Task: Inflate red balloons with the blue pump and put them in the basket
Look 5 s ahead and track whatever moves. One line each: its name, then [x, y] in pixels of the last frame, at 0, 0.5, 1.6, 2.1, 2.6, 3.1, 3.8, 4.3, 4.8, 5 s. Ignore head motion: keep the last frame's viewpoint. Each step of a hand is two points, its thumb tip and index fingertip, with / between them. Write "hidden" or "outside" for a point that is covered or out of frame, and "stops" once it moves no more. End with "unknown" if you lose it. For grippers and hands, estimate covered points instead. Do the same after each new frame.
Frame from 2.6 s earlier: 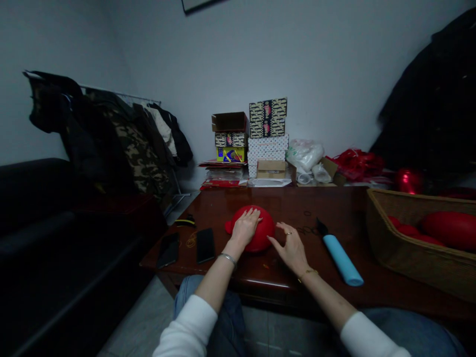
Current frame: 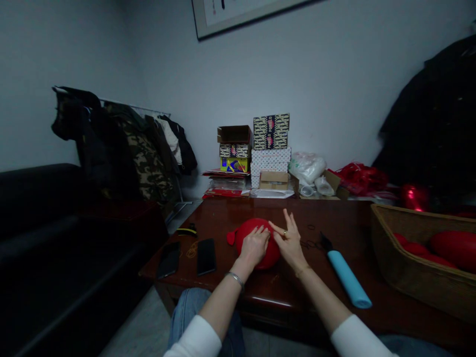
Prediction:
inflated red balloon: [259, 243] [258, 243] [268, 236] [271, 239] [269, 240] [267, 242] [267, 243] [266, 244] [262, 247] [261, 248]
left hand: [267, 239]/[270, 233] [265, 239]/[268, 232] [261, 238]/[259, 225] [261, 236]/[264, 235] [262, 241]/[267, 240] [261, 242]/[266, 241] [261, 245]/[265, 245] [264, 247]/[264, 246] [255, 247]/[247, 253] [250, 241]/[252, 251]
right hand: [275, 232]/[269, 224] [272, 230]/[280, 217] [265, 237]/[257, 229] [265, 238]/[260, 241] [266, 241]/[258, 240] [265, 243]/[257, 242] [266, 246]/[256, 243] [265, 247]/[257, 248] [261, 245]/[257, 242] [262, 242]/[257, 240]

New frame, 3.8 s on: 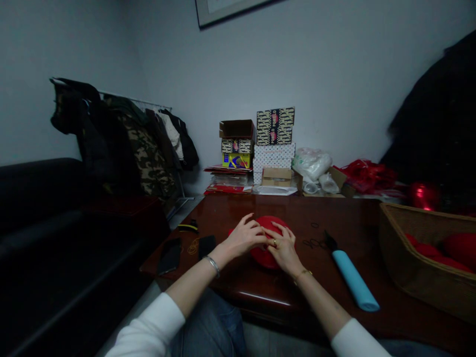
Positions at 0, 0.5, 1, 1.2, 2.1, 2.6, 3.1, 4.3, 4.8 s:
left hand: [264, 244]/[269, 244] [267, 247]/[267, 245] [258, 246]/[250, 252] [253, 240]/[254, 250] [267, 245]/[265, 231] [266, 240]/[271, 239] [265, 244]/[270, 243] [263, 233]/[264, 232] [265, 234]/[264, 236]
right hand: [269, 244]/[259, 242] [268, 246]/[260, 247] [264, 243]/[260, 241] [265, 240]/[260, 239] [269, 243]/[261, 234] [274, 238]/[267, 227] [275, 236]/[269, 237] [274, 225]/[274, 214] [261, 239]/[259, 232]

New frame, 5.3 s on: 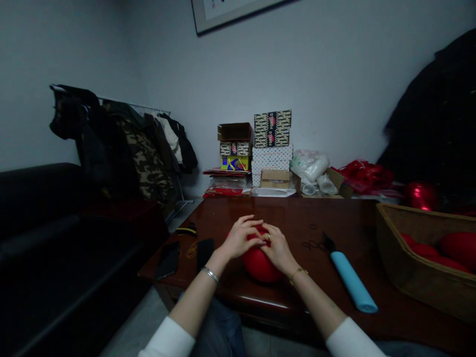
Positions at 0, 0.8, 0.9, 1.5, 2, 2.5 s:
left hand: [262, 241]/[263, 240] [260, 251]/[264, 252] [259, 250]/[266, 251] [249, 245]/[252, 244] [261, 259]/[252, 230] [266, 271]/[254, 231]
right hand: [259, 242]/[257, 241] [254, 251]/[254, 247] [254, 250]/[255, 248] [260, 244]/[258, 245] [262, 241]/[259, 238] [262, 247]/[262, 234]

